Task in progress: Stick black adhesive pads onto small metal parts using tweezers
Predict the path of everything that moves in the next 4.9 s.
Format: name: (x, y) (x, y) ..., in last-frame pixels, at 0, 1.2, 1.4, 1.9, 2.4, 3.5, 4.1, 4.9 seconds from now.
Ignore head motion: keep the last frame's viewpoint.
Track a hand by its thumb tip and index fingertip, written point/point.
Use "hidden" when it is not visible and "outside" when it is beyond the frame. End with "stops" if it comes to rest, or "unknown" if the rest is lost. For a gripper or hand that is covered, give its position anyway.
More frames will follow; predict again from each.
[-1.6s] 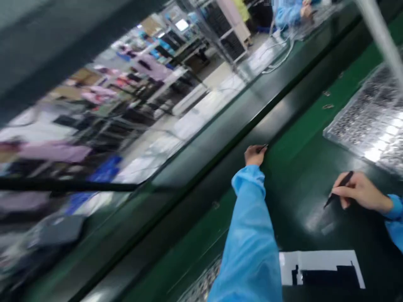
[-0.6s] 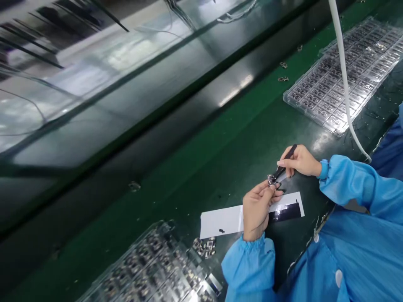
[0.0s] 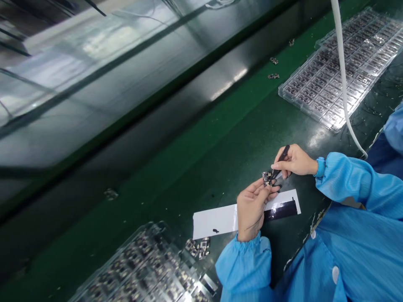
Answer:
black tweezers: (280, 162) (280, 149) (280, 146) (302, 179) (301, 179) (290, 130) (283, 161) (282, 166)
small metal part: (273, 76) (273, 76) (273, 76) (273, 76) (273, 76) (220, 78) (267, 182) (270, 183)
left hand: (274, 185)/(269, 178) (143, 149)/(127, 147) (190, 185)/(186, 177) (296, 215)/(295, 200) (297, 212)/(294, 199) (220, 94)/(220, 99) (276, 186)/(268, 179) (275, 188)/(272, 181)
right hand: (268, 170)/(276, 166) (270, 151)/(273, 154) (272, 152)/(278, 151) (294, 189)/(298, 181) (293, 192)/(297, 185) (283, 128)/(286, 134) (273, 165)/(279, 163) (270, 175)/(278, 170)

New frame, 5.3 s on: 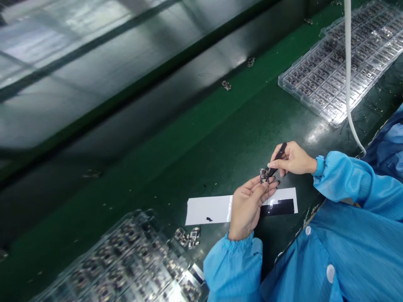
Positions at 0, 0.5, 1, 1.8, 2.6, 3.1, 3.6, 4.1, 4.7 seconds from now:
black tweezers: (277, 160) (282, 145) (280, 147) (303, 179) (304, 180) (291, 154) (272, 143) (274, 143) (268, 158)
small metal part: (264, 175) (230, 168) hidden hidden hidden hidden hidden hidden hidden
small metal part: (226, 85) (226, 85) (226, 85) (226, 85) (226, 85) (226, 85) (170, 107) (220, 155) (257, 178)
left hand: (270, 181)/(268, 176) (233, 170)/(233, 168) (139, 153)/(121, 146) (294, 215)/(294, 202) (295, 213)/(293, 199) (257, 192)/(257, 183) (184, 119)/(180, 121) (231, 164)/(233, 161) (263, 182)/(263, 179)
right hand: (265, 169)/(273, 163) (269, 149)/(276, 149) (267, 149)/(271, 150) (295, 193)/(300, 185) (295, 191)/(300, 186) (281, 157)/(286, 157) (264, 145)/(268, 149) (266, 143)/(271, 148) (255, 162)/(265, 161)

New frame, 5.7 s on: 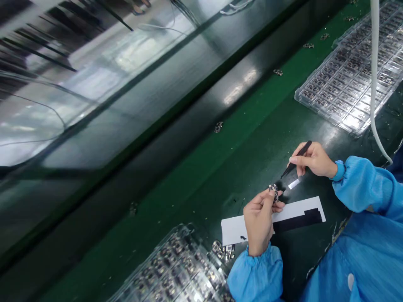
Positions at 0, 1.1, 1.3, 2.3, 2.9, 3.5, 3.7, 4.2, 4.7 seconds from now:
black tweezers: (296, 159) (292, 168) (294, 173) (295, 161) (304, 153) (331, 188) (330, 188) (331, 187) (322, 170)
small metal part: (275, 192) (284, 190) (282, 191) hidden hidden hidden hidden hidden hidden
small metal part: (219, 127) (219, 127) (219, 127) (191, 150) (266, 209) hidden hidden hidden (364, 236)
left hand: (276, 189)/(277, 191) (280, 189)/(283, 190) (278, 192)/(282, 193) (194, 159)/(186, 157) (256, 204)/(252, 196) (320, 222)/(318, 208) (321, 222)/(319, 207) (320, 221)/(319, 207) (321, 223)/(321, 215)
right hand: (288, 161)/(292, 162) (281, 176)/(288, 173) (286, 178)/(288, 177) (285, 165)/(285, 164) (295, 164)/(299, 158) (324, 197)/(326, 189) (324, 198)/(325, 190) (324, 198)/(326, 188) (313, 178)/(316, 171)

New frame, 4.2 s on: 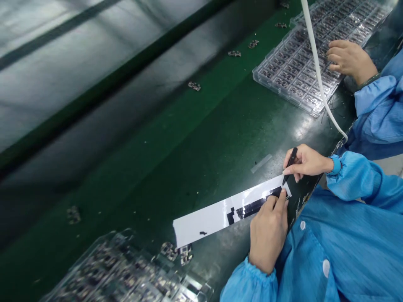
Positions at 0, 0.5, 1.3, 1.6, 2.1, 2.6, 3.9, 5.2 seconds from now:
black tweezers: (290, 166) (278, 149) (270, 137) (261, 143) (260, 144) (259, 144) (249, 174) (248, 180)
small metal part: hidden (284, 196) (265, 183) (262, 179) (259, 178) (259, 177) (227, 200) (228, 203)
left hand: (284, 203)/(284, 190) (282, 203)/(283, 197) (264, 187)/(264, 183) (263, 185)/(264, 184) (262, 184)/(264, 185) (263, 184)/(265, 184) (251, 200)/(248, 189) (252, 199)/(252, 191)
right hand: (281, 177)/(286, 168) (266, 157)/(274, 152) (260, 145)/(267, 139) (250, 151)/(257, 144) (249, 153)/(257, 147) (248, 153)/(257, 147) (235, 191)/(246, 178) (237, 198)/(246, 186)

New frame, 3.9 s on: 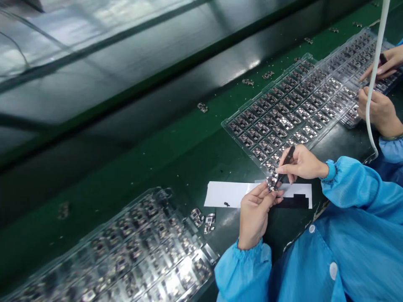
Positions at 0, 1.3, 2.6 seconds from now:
black tweezers: (285, 165) (284, 171) (337, 107)
left hand: (279, 190)/(275, 180) (279, 190)/(278, 182) (173, 143)/(170, 140)
right hand: (273, 177)/(280, 168) (273, 183)/(279, 176) (333, 97)/(323, 109)

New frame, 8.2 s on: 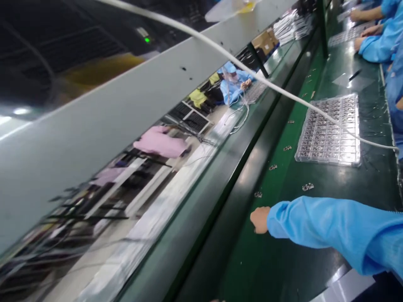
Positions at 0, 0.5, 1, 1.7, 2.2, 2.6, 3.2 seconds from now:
black tweezers: hidden (287, 197) (336, 181) (365, 226) (365, 234) (366, 236) (344, 218)
small metal part: hidden (293, 204) (313, 185) stops
right hand: (257, 233)/(257, 228) (294, 207)/(295, 205) (338, 193)/(335, 186) (371, 251)/(364, 241) (370, 261)/(368, 244) (371, 262)/(370, 247) (339, 234)/(342, 228)

